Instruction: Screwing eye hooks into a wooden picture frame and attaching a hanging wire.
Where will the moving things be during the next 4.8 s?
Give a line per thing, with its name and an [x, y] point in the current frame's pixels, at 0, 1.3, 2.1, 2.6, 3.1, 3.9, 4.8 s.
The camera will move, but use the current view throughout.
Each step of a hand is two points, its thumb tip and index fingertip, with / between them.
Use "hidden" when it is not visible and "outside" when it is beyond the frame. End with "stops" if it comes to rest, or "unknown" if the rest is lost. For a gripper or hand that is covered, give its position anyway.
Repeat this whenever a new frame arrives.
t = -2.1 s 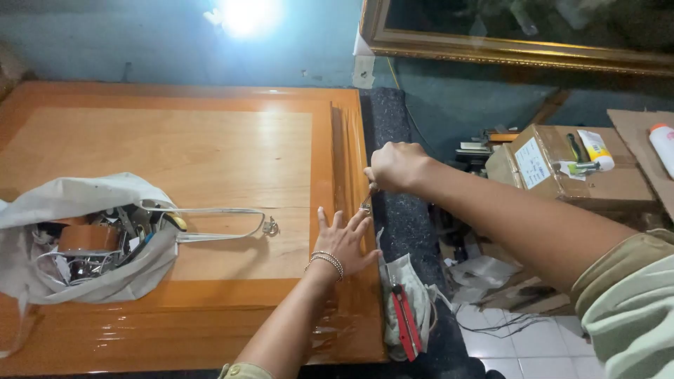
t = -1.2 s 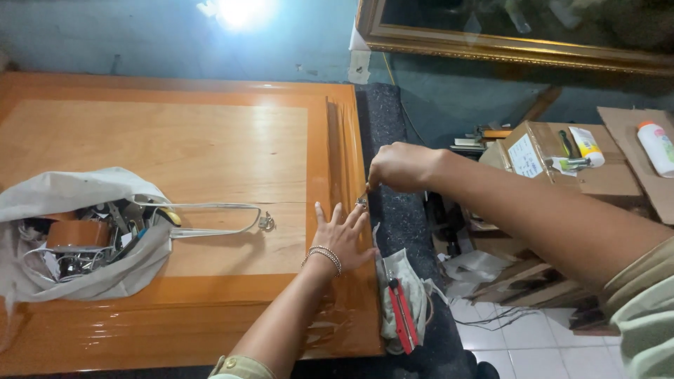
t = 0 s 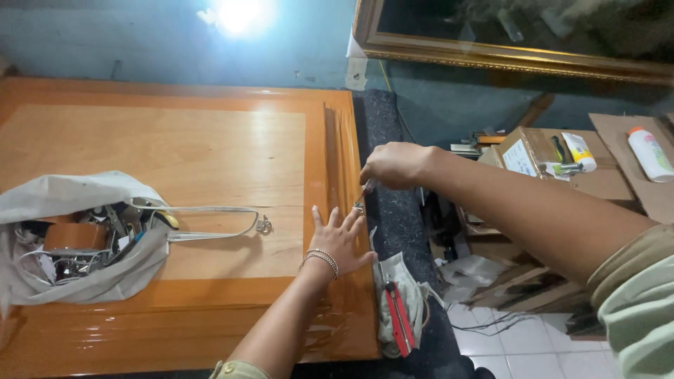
red-handled screwdriver: [368, 186] [367, 189] [365, 192] [370, 200] [364, 200] [359, 194] [357, 191]
right hand: [382, 179]/[371, 184] [378, 180]/[379, 189] [363, 185]/[377, 187] [370, 198]/[370, 197] [380, 193]/[370, 201] [358, 194]/[360, 191] [356, 186]/[367, 191]

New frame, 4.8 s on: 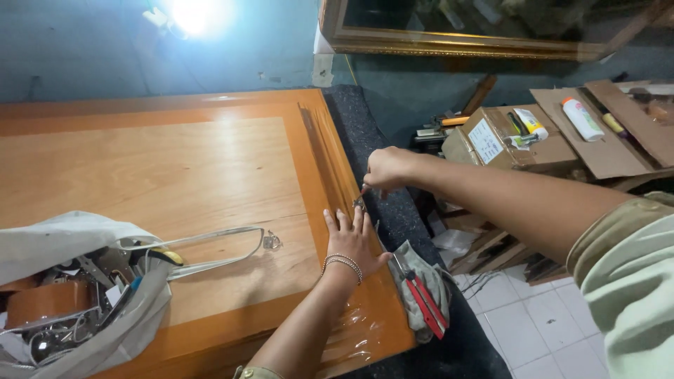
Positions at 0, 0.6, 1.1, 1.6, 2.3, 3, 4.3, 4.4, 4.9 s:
right hand: [365, 184]/[374, 187] [367, 183]/[374, 189] [366, 183]/[368, 184] [366, 185]/[364, 191] [363, 192]/[359, 192] [367, 193]/[364, 194] [360, 190]/[366, 185] [361, 182]/[365, 185] [370, 191]/[360, 193]

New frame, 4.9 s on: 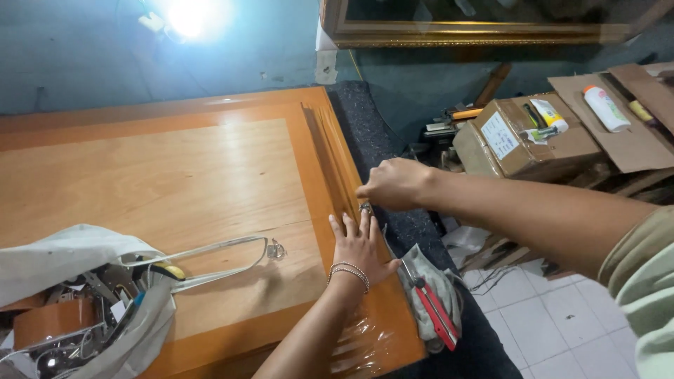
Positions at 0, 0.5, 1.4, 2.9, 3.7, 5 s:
right hand: [377, 197]/[366, 198] [386, 186]/[380, 192] [368, 198]/[374, 196] [363, 188]/[362, 184] [383, 186]/[372, 176] [382, 189]/[375, 165]

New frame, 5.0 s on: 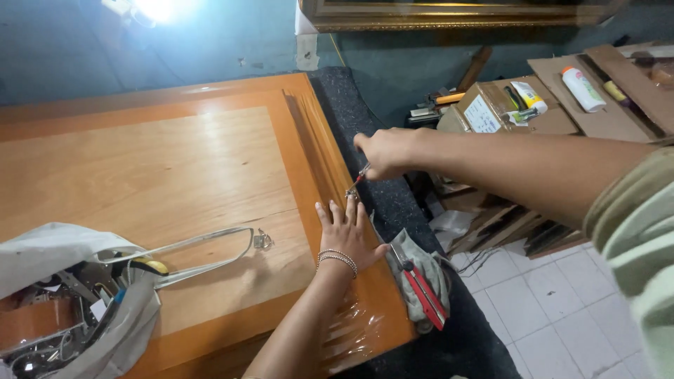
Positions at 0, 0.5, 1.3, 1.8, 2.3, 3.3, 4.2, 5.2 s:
red-handled screwdriver: [362, 174] [358, 179] [359, 172] [364, 176] [359, 176] [432, 197] [292, 233] [277, 206]
metal ring hanger: [262, 241] [262, 241] [262, 241] [262, 241] [262, 241] [262, 241] [259, 235] [239, 234]
left hand: [387, 248]/[359, 206] [386, 250]/[359, 206] [387, 249]/[359, 206] [387, 250]/[359, 206] [390, 250]/[360, 205] [410, 250]/[405, 241] [267, 255]/[265, 244] [245, 239]/[238, 235]
right hand: [370, 174]/[362, 150] [357, 176]/[353, 173] [366, 165]/[352, 150] [366, 163]/[370, 168] [359, 163]/[359, 167] [426, 228]/[426, 214] [293, 254]/[294, 246] [273, 226]/[272, 219]

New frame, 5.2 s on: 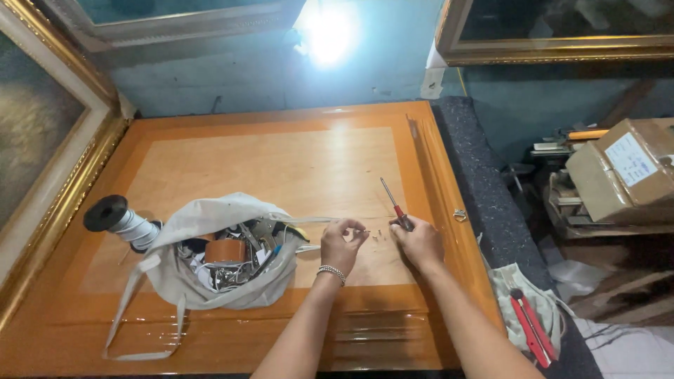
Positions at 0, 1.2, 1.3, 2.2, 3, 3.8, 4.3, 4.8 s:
red-handled screwdriver: [399, 212] [241, 232] [178, 245] [125, 260] [127, 250] [248, 259] [173, 238] [118, 253]
metal ring hanger: [359, 232] [170, 225] [149, 243] [80, 269] [89, 260] [255, 255] [184, 242] [101, 284]
left hand: [368, 235]/[363, 230] [151, 235]/[147, 235] [127, 249]/[124, 249] [46, 280]/[56, 278] [54, 267]/[51, 257] [219, 259]/[217, 255] [151, 254]/[151, 248] [66, 293]/[69, 289]
right hand: [394, 228]/[392, 222] [224, 258]/[230, 262] [160, 274]/[166, 275] [115, 287]/[125, 278] [114, 276]/[121, 272] [218, 264]/[229, 265] [144, 250]/[156, 254] [111, 274]/[125, 269]

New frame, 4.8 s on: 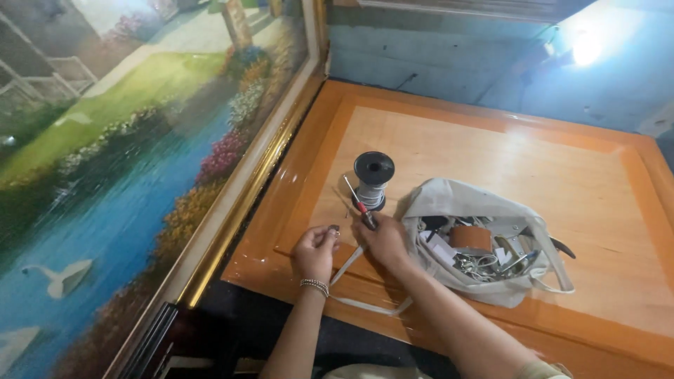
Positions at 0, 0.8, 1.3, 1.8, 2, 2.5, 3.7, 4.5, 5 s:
red-handled screwdriver: [361, 207] [368, 210] [368, 210] [370, 210] [370, 208] [357, 219] outside [316, 154] [301, 171]
metal ring hanger: [334, 230] [352, 226] [352, 225] [354, 225] [356, 225] [314, 217] [557, 225] [280, 168] [278, 176]
left hand: [334, 232]/[331, 228] [353, 228]/[349, 223] [355, 229]/[350, 222] [357, 231]/[351, 223] [356, 231]/[351, 224] [314, 216]/[311, 215] [561, 225]/[553, 221] [278, 168]/[275, 166] [277, 181]/[278, 180]
right hand: [354, 225]/[360, 223] [355, 230]/[360, 231] [359, 226]/[363, 227] [358, 228]/[364, 230] [355, 229]/[361, 225] [356, 241]/[358, 229] outside [324, 172]/[327, 166] [316, 180]/[312, 167]

